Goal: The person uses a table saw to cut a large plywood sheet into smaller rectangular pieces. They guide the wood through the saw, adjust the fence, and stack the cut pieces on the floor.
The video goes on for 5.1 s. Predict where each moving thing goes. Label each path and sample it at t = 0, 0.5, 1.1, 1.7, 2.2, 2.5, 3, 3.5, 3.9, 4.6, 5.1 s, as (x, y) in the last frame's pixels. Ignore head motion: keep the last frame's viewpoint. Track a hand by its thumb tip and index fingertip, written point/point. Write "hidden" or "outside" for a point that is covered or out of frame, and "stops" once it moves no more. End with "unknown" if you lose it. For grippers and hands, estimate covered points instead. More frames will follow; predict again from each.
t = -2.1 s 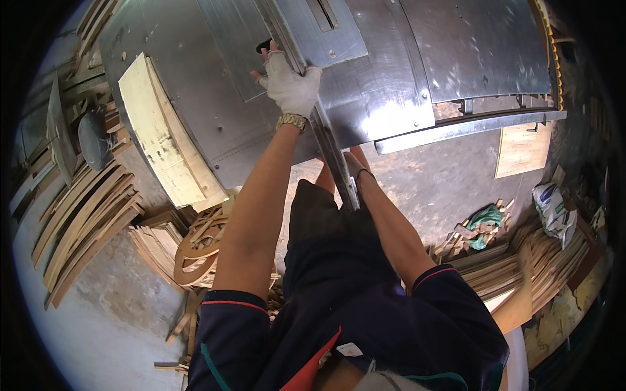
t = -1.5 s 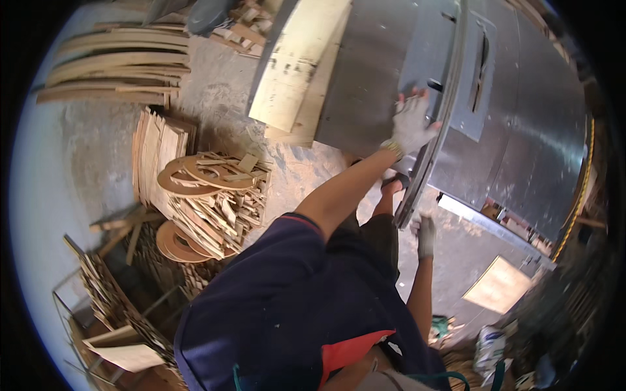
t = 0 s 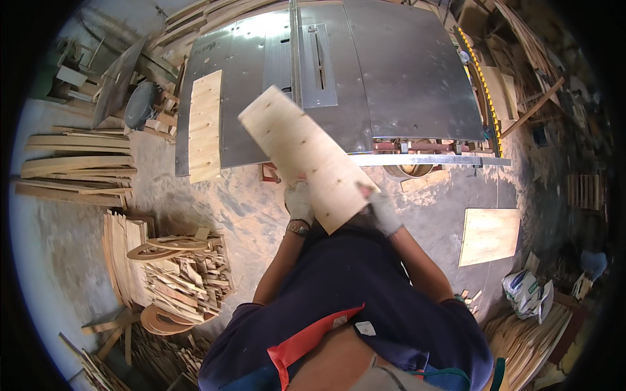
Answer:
knotty plywood board: (308, 158) (345, 173) (329, 151) (327, 138) (324, 126) (322, 116) (317, 112) (321, 106) (327, 101) (324, 85) (323, 76)
left hand: (301, 173)/(305, 172) (345, 197)/(334, 195) (332, 214)/(332, 192) (328, 197)/(327, 176) (324, 185)/(324, 161) (325, 181)/(325, 161) (321, 175)/(324, 145) (312, 169)/(314, 157) (314, 152)/(311, 139) (311, 137)/(310, 123) (311, 119)/(308, 109)
right hand: (366, 183)/(359, 178) (373, 211)/(376, 210) (345, 198)/(353, 196) (341, 180)/(350, 181) (351, 191)/(344, 165) (341, 178)/(339, 164) (344, 174)/(341, 149) (344, 165)/(341, 143) (353, 156)/(350, 130) (352, 137)/(348, 111) (354, 122)/(348, 98)

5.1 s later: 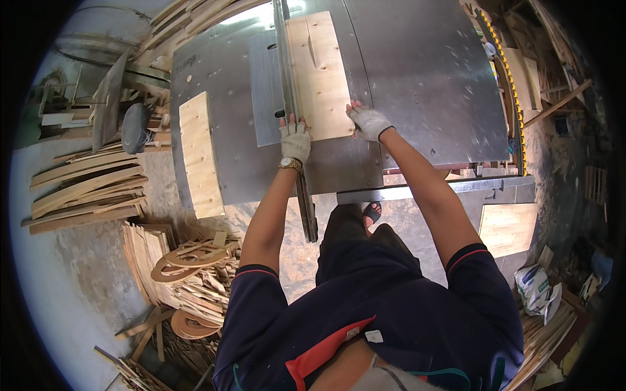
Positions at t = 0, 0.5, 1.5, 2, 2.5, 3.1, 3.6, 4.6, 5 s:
knotty plywood board: (319, 74) (315, 57) (310, 46) (309, 36) (318, 32) (329, 9) (348, 26) (329, 178) (322, 157)
narrow plywood strip: hidden hidden hidden hidden (294, 38) (290, 2) (262, 22) (249, 134) (249, 134)
left hand: (307, 135)/(302, 122) (302, 115)/(298, 105) (296, 93)/(294, 84) (293, 80)/(291, 73) (290, 71)/(289, 65) (285, 25)/(286, 16) (245, 47)/(243, 45) (345, 264)/(346, 240) (336, 230)/(332, 212)
right hand: (356, 135)/(348, 106) (352, 116)/(343, 87) (347, 90)/(337, 63) (344, 78)/(334, 54) (342, 72)/(333, 48) (347, 41)/(362, 37) (372, 68)/(381, 66) (349, 241)/(344, 232) (342, 221)/(341, 216)

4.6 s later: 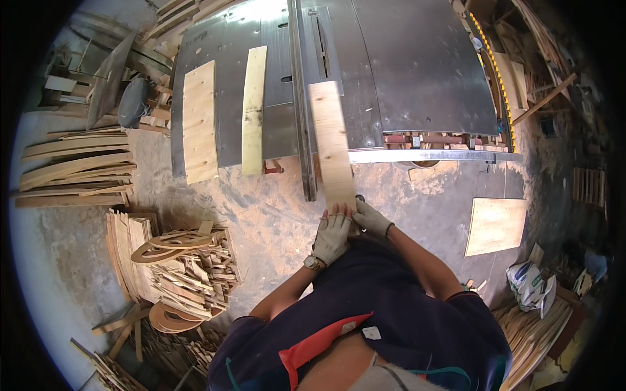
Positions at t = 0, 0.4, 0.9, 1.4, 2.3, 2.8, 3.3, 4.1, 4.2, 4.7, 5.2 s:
knotty plywood board: (332, 145) (324, 128) (322, 106) (320, 95) (317, 84) (316, 70) (313, 54) (308, 30) (308, 28) (307, 23) (305, 12)
left hand: (346, 236)/(348, 207) (336, 201)/(333, 182) (332, 178)/(329, 157) (330, 163)/(328, 144) (312, 143)/(310, 130) (310, 123)/(307, 111) (308, 108)/(303, 90) (303, 78)/(298, 67) (303, 75)/(297, 64) (300, 64)/(297, 55) (300, 49)/(295, 40)
right hand: (351, 211)/(345, 203) (341, 193)/(340, 191) (339, 184)/(339, 162) (339, 166)/(337, 150) (334, 146)/(331, 125) (379, 121)/(390, 101) unknown

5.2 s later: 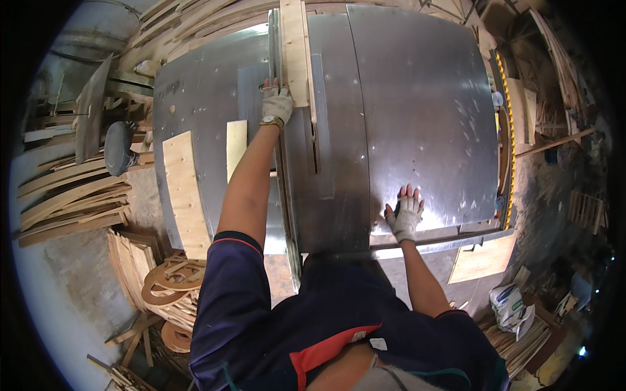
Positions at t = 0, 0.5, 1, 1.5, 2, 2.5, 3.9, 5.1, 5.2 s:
knotty plywood board: (294, 51) (292, 19) (290, 15) (248, 114) (242, 182) stops
plywood board with dark stain: (185, 197) (185, 197) (185, 197) (185, 197) (185, 197) (185, 197) (186, 192) (331, 246) (330, 244)
thin wooden offcut stick: (310, 68) (310, 68) (349, 67) (450, 214) (384, 225) (215, 298) hidden hidden hidden
left hand: (289, 101)/(284, 87) (292, 57)/(290, 42) (286, 47)/(281, 44) (242, 186)/(254, 176) (318, 275)/(314, 264) (271, 315)/(269, 311) (216, 244)/(204, 231) (334, 311)/(328, 297) (335, 309)/(333, 295)

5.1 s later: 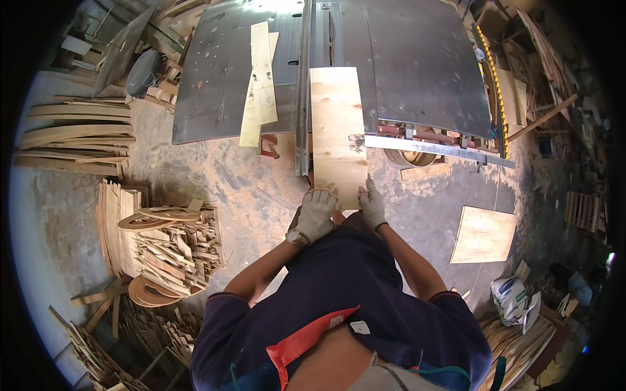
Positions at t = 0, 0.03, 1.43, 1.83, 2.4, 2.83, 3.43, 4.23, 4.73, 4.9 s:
plywood board with dark stain: (337, 135) (336, 135) (331, 82) (331, 76) (330, 67) (331, 54) (330, 41) (329, 30) (328, 27) (328, 25)
left hand: (336, 214)/(331, 190) (338, 214)/(336, 190) (324, 145)/(332, 119) (308, 132)/(310, 112) (310, 121)/(309, 99) (310, 105)/(308, 84) (310, 84)/(309, 70) (311, 65)/(308, 51) (309, 57)/(308, 44) (309, 55)/(308, 42)
right hand: (362, 192)/(367, 176) (359, 192)/(365, 177) (346, 149)/(350, 120) (346, 137)/(348, 108) (355, 124)/(352, 96) (354, 108)/(351, 81) (353, 91)/(350, 65) (353, 70)/(349, 47) (352, 61)/(348, 39) (353, 59)/(348, 38)

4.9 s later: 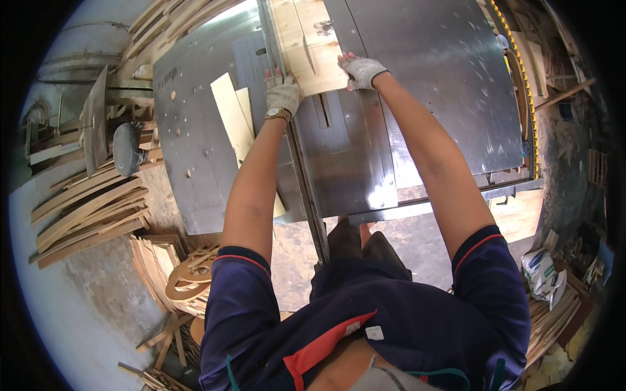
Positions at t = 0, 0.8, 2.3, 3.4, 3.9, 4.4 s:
plywood board with dark stain: (308, 42) (306, 34) (323, 1) (389, 68) (403, 158) (343, 204)
narrow plywood strip: hidden hidden outside (231, 119) (235, 149) (235, 149)
left hand: (298, 96)/(291, 76) (293, 85)/(288, 68) (281, 27)/(279, 16) (233, 185)/(240, 175) (279, 214)/(280, 207) (357, 270)/(352, 252)
right hand: (353, 89)/(339, 59) (349, 76)/(335, 47) (356, 41)/(356, 23) (420, 121)/(412, 127) (413, 213)/(402, 206) (369, 256)/(369, 237)

